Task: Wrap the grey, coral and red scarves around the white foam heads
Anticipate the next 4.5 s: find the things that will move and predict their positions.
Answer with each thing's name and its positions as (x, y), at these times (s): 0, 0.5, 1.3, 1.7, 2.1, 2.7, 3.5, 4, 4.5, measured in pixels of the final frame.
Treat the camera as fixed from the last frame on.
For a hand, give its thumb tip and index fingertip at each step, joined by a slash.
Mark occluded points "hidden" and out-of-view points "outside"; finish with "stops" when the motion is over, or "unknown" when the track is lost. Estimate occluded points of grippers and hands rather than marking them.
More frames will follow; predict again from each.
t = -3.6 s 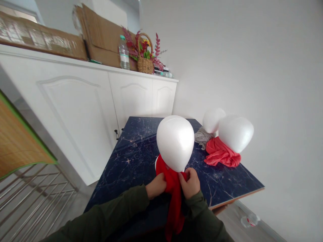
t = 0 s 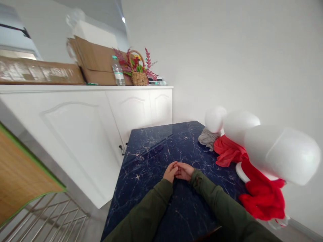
left hand: (179, 166)/(178, 163) (181, 170)/(180, 163) (180, 170)/(180, 163) (181, 170)/(180, 163) (180, 170)/(180, 163) (180, 170)/(179, 163) (180, 170)/(180, 163) (182, 171)/(182, 164) (185, 173)/(185, 167)

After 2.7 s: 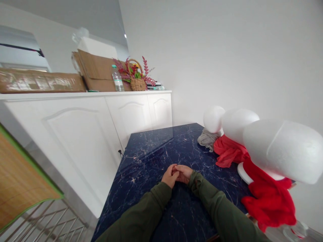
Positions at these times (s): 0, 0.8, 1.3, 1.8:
left hand: (177, 172)/(177, 165) (178, 172)/(177, 165) (179, 173)/(179, 166) (182, 176)/(183, 169)

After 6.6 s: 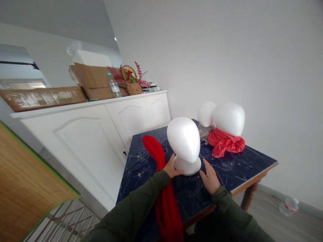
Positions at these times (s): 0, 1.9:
right hand: (202, 173)/(202, 162) (197, 173)/(193, 168)

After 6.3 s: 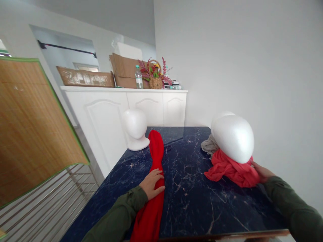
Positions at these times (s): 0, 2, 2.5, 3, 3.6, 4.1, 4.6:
white foam head: (233, 143) (192, 142) stops
coral scarf: (233, 171) (175, 164) (211, 161) (207, 165) (204, 168) stops
left hand: (164, 187)/(164, 179) (160, 156)/(163, 156) (166, 157)/(160, 151) (186, 183)/(188, 167) (160, 210)/(162, 198) (156, 204)/(156, 193) (154, 203)/(154, 193)
right hand: (250, 160)/(244, 169) (202, 159)/(201, 158) (219, 150)/(216, 151) unknown

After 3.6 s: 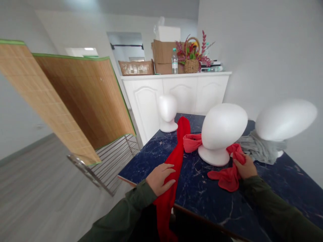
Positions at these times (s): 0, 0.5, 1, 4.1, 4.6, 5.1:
coral scarf: (232, 165) (231, 165) (231, 163) (251, 157) (286, 145) hidden
left hand: (176, 181)/(179, 173) (174, 176)/(176, 168) (172, 175)/(174, 168) (146, 189)/(146, 184) (174, 172)/(178, 162) (216, 144)/(206, 124)
right hand: (234, 158)/(239, 153) (235, 159)/(238, 154) (235, 159)/(238, 154) (276, 154)/(278, 152) outside unknown

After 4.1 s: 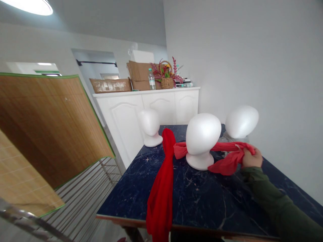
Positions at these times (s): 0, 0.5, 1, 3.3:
coral scarf: (230, 155) (249, 140) outside (181, 167)
left hand: (138, 220)/(137, 214) (168, 188)/(170, 176) (201, 150)/(189, 133) (179, 158)/(180, 146)
right hand: (245, 148)/(246, 146) (268, 122)/(268, 117) outside (222, 168)/(220, 170)

